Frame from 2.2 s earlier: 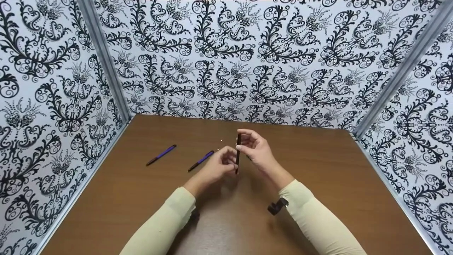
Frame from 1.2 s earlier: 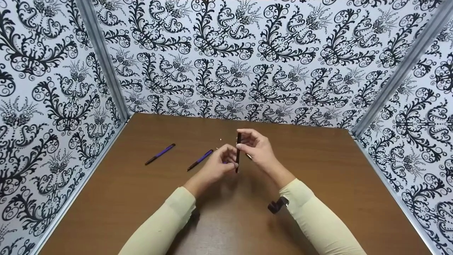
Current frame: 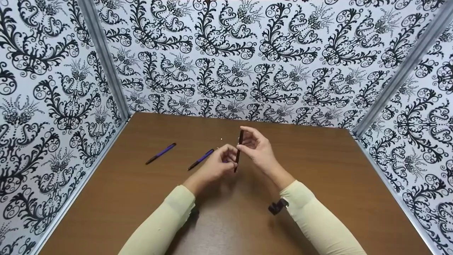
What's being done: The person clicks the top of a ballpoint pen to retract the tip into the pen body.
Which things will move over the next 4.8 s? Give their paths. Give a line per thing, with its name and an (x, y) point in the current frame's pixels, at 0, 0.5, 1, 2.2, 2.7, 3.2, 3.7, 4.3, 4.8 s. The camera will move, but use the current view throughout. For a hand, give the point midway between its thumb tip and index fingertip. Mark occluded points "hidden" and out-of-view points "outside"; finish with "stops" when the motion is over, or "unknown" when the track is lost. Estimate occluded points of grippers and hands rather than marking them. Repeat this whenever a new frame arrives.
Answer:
black ballpoint pen: (239, 151) (234, 152) (225, 151) (201, 152) (193, 153) (188, 152) (185, 153) stops
left hand: (238, 162) (232, 162) (222, 162) (197, 160) (189, 160) (185, 158) (183, 158) stops
right hand: (241, 139) (242, 142) (241, 148) (234, 156) (230, 156) (227, 155) stops

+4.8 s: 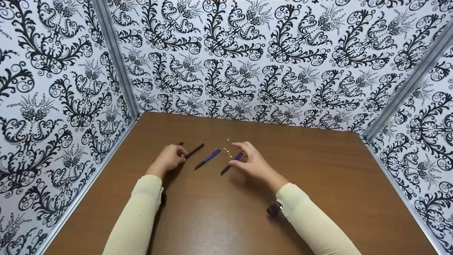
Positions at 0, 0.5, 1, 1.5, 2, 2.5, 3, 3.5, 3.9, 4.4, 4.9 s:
left hand: (187, 158) (187, 160) (187, 159) (192, 154) (199, 157) (205, 162) (206, 165) (207, 165) (207, 165) (206, 163) (211, 160)
right hand: (232, 155) (232, 156) (233, 154) (233, 150) (228, 148) (225, 145) (225, 145) (225, 145) (225, 145) (225, 145) (229, 144)

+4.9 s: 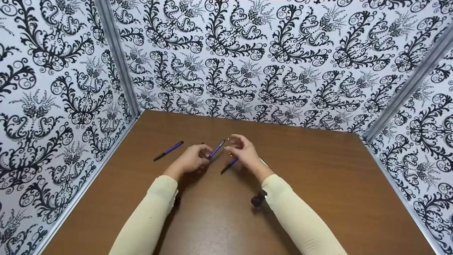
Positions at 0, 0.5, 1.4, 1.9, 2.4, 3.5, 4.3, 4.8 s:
blue ballpoint pen with black grip: (213, 152) (221, 150) (241, 154) (249, 156) (253, 157) (255, 155) stops
left hand: (212, 159) (219, 158) (239, 164) (248, 167) (253, 167) stops
right hand: (229, 144) (234, 143) (250, 142) (255, 143) stops

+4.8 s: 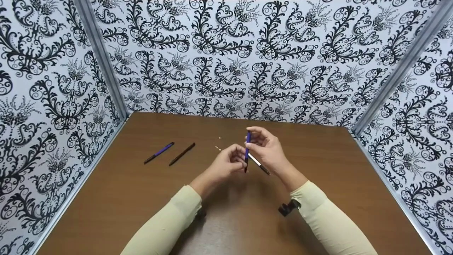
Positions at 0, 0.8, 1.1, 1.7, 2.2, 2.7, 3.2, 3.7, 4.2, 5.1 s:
blue ballpoint pen with black grip: (247, 152) (246, 150) (246, 150) (236, 148) (230, 149) (216, 152) (206, 153) (201, 154) (198, 155) (197, 157)
left hand: (246, 162) (246, 163) (244, 163) (233, 160) (225, 160) (211, 160) (203, 161) (197, 160) stops
right hand: (247, 139) (248, 138) (248, 139) (247, 143) (245, 151) (250, 156) (252, 157) stops

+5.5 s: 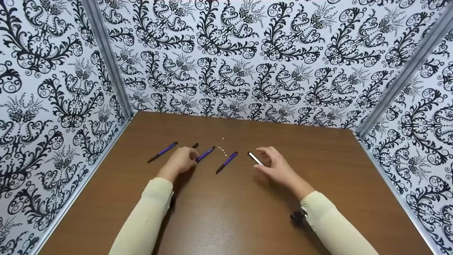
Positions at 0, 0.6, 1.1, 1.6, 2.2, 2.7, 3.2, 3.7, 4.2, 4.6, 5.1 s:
blue ballpoint pen with black grip: (202, 157) (201, 157) (210, 151) stops
blue ballpoint pen with black grip: (226, 162) (226, 162) (226, 162) (226, 162) (226, 162) (226, 162) (227, 162) (226, 163) (226, 163) (228, 158) (232, 148)
left hand: (199, 162) (199, 163) (198, 160) (207, 159) (218, 163) (224, 166) (225, 167) (225, 169) (225, 168) (225, 164) (230, 158)
right hand: (256, 160) (257, 160) (255, 161) (246, 158) (241, 153) (240, 151) (240, 152) (240, 152) (240, 151) (242, 150) (246, 145)

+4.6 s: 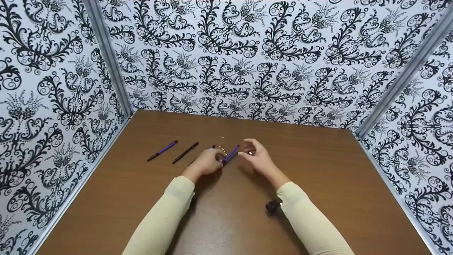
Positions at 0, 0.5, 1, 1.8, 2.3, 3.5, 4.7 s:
blue ballpoint pen with black grip: (228, 157) (232, 147) (238, 146) stops
left hand: (225, 163) (230, 157) (237, 156) (241, 155) stops
right hand: (242, 149) (246, 144) (248, 138) (242, 131) stops

